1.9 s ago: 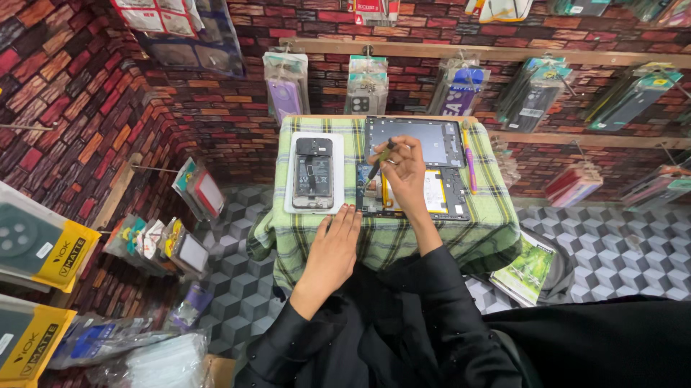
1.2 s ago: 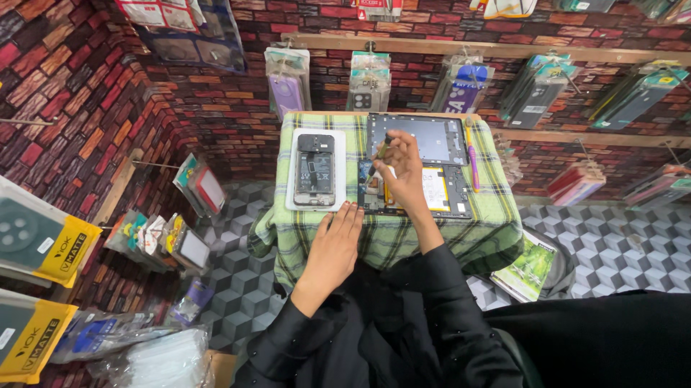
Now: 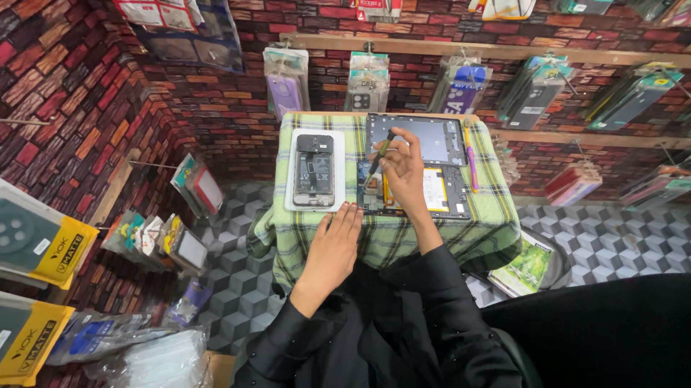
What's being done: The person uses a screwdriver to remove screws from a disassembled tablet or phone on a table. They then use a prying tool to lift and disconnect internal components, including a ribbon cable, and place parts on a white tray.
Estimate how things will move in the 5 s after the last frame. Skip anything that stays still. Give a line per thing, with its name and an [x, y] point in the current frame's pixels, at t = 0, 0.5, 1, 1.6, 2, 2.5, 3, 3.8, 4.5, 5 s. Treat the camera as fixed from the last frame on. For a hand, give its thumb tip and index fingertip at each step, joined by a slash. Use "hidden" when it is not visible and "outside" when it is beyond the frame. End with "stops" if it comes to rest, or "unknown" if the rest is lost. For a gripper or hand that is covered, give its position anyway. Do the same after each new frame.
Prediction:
green and black precision screwdriver: [379, 157] [405, 147] [403, 148] [403, 147] [388, 157] [372, 171] [371, 171] [371, 179] stops
right hand: [379, 161]/[393, 130] [404, 151]/[425, 141] [402, 151]/[424, 141] [403, 148]/[427, 138] [384, 154]/[407, 132] [365, 177]/[377, 147] [363, 181]/[376, 148] [369, 181]/[379, 153] [365, 191]/[377, 163] [364, 188]/[375, 162]

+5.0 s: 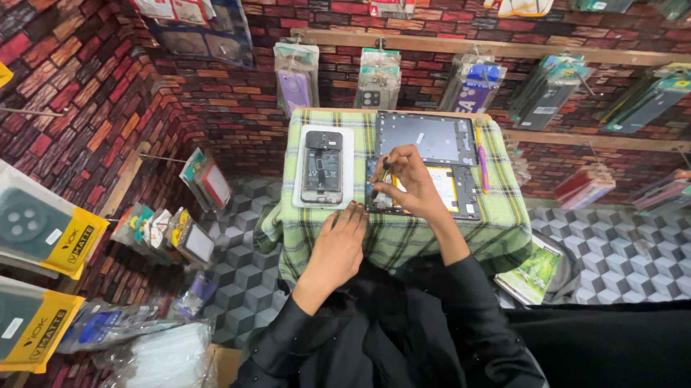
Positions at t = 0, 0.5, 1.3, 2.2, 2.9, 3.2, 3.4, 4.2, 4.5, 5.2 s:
green and black precision screwdriver: [379, 178] [375, 177] [381, 178] [387, 174] [418, 124] [413, 127] [422, 129] [430, 128] [412, 134] [403, 164]
left hand: [358, 246]/[363, 211] [359, 249]/[364, 211] [359, 244]/[365, 210] [363, 231]/[362, 186] [363, 233]/[368, 209] stops
right hand: [375, 187]/[387, 161] [370, 190]/[378, 157] [374, 194]/[387, 156] [388, 182]/[402, 150] [416, 128]/[435, 103] [407, 135]/[416, 121] [417, 129]/[432, 118] [427, 125]/[439, 119] [411, 132]/[417, 123] [392, 174]/[421, 133]

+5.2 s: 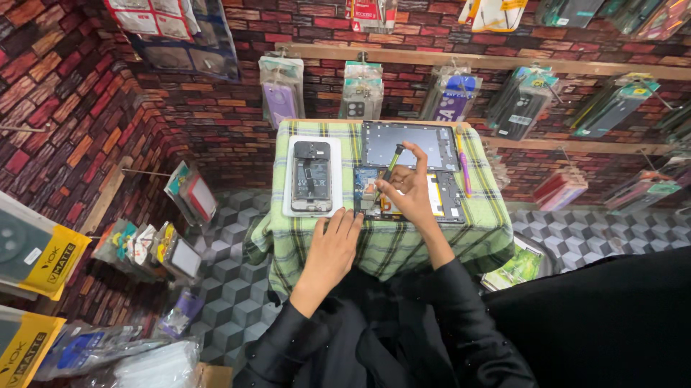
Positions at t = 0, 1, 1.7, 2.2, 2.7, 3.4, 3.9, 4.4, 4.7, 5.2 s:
green and black precision screwdriver: [388, 171] [390, 173] [389, 172] [387, 175] [388, 175] [392, 172] [393, 171] [410, 168] stops
left hand: [350, 245]/[358, 212] [417, 297]/[432, 273] outside outside outside [483, 311]/[486, 327] [367, 239]/[370, 223] [367, 242]/[372, 222] [365, 242]/[372, 219] [361, 243]/[370, 218]
right hand: [378, 181]/[404, 141] [381, 181]/[405, 149] [381, 181]/[403, 149] [381, 179]/[402, 148] [382, 179]/[402, 149] [385, 179]/[405, 147] [384, 179]/[405, 149] [400, 168]/[426, 147] stops

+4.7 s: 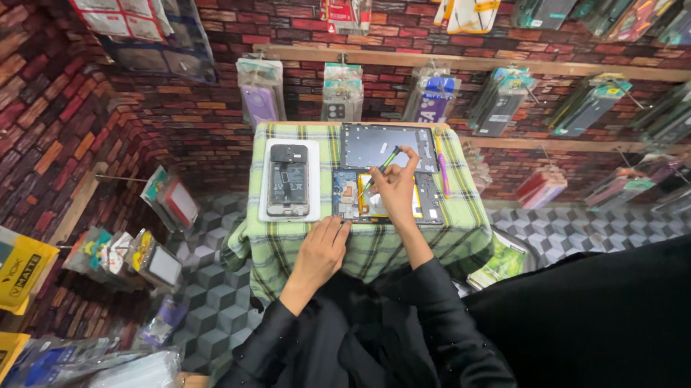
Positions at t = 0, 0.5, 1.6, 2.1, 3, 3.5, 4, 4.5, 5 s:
green and black precision screwdriver: [382, 168] [381, 168] [365, 184] [367, 187] [369, 184] [370, 185] [370, 183] [373, 182] [379, 176]
left hand: [341, 244]/[346, 220] [337, 244]/[344, 219] [337, 245]/[343, 214] [337, 246]/[344, 212] [335, 240]/[348, 212] [341, 242]/[348, 213] [349, 223]/[350, 212] [354, 207]/[355, 203] [352, 209]/[355, 201]
right hand: [372, 170]/[400, 148] [373, 169]/[399, 146] [357, 196]/[375, 162] [365, 193]/[376, 162] [371, 186]/[383, 160] [374, 186]/[384, 160] [369, 184]/[383, 156] [375, 183]/[384, 155] [378, 176]/[395, 148]

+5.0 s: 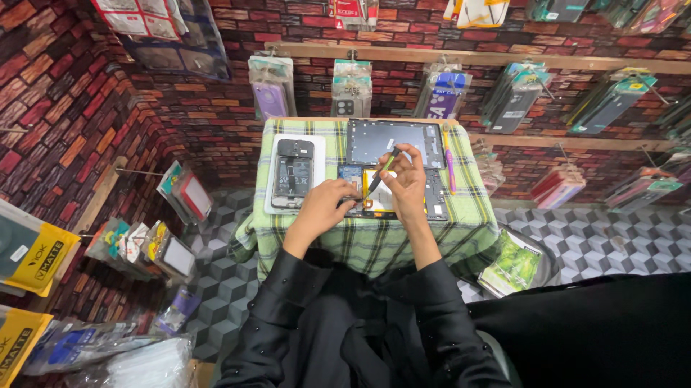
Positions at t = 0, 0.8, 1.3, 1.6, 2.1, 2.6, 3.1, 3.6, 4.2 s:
green and black precision screwdriver: [381, 174] [402, 162] [390, 162] [374, 172] [369, 178] [364, 177] [366, 180] [373, 179] [363, 177]
left hand: [354, 205]/[357, 198] [366, 159]/[371, 152] [347, 182]/[353, 167] [344, 196]/[353, 185] [342, 202]/[349, 190] stops
right hand: [380, 174]/[397, 146] [408, 160]/[434, 152] [387, 163]/[412, 145] [372, 172]/[393, 150] [370, 176]/[384, 154] [364, 184]/[374, 154] [366, 186]/[381, 158] [373, 183]/[386, 159] [362, 189]/[373, 156]

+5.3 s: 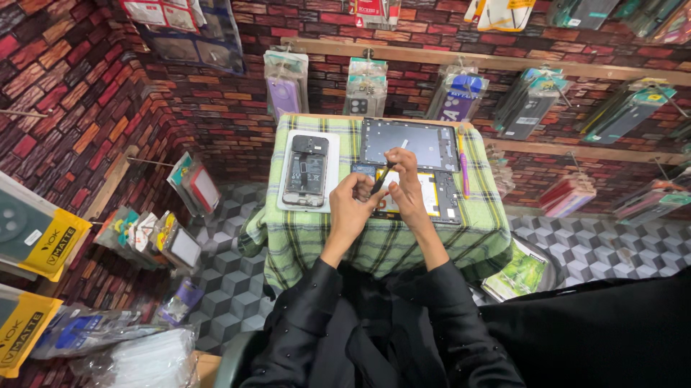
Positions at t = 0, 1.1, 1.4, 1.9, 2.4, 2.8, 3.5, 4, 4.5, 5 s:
left hand: [385, 190]/[372, 185] [384, 191]/[374, 180] [381, 191]/[374, 179] [377, 188]/[375, 175] [377, 193]/[373, 176] [354, 201]/[358, 189] [356, 203]/[355, 194] [356, 208]/[355, 195] stops
right hand: [390, 182]/[390, 156] [391, 180]/[388, 153] [394, 178]/[387, 155] [390, 181]/[387, 156] [377, 186]/[394, 160] [378, 185]/[394, 155] [377, 182]/[389, 154] [369, 186]/[378, 157] [372, 182]/[380, 152] [365, 185]/[371, 157]

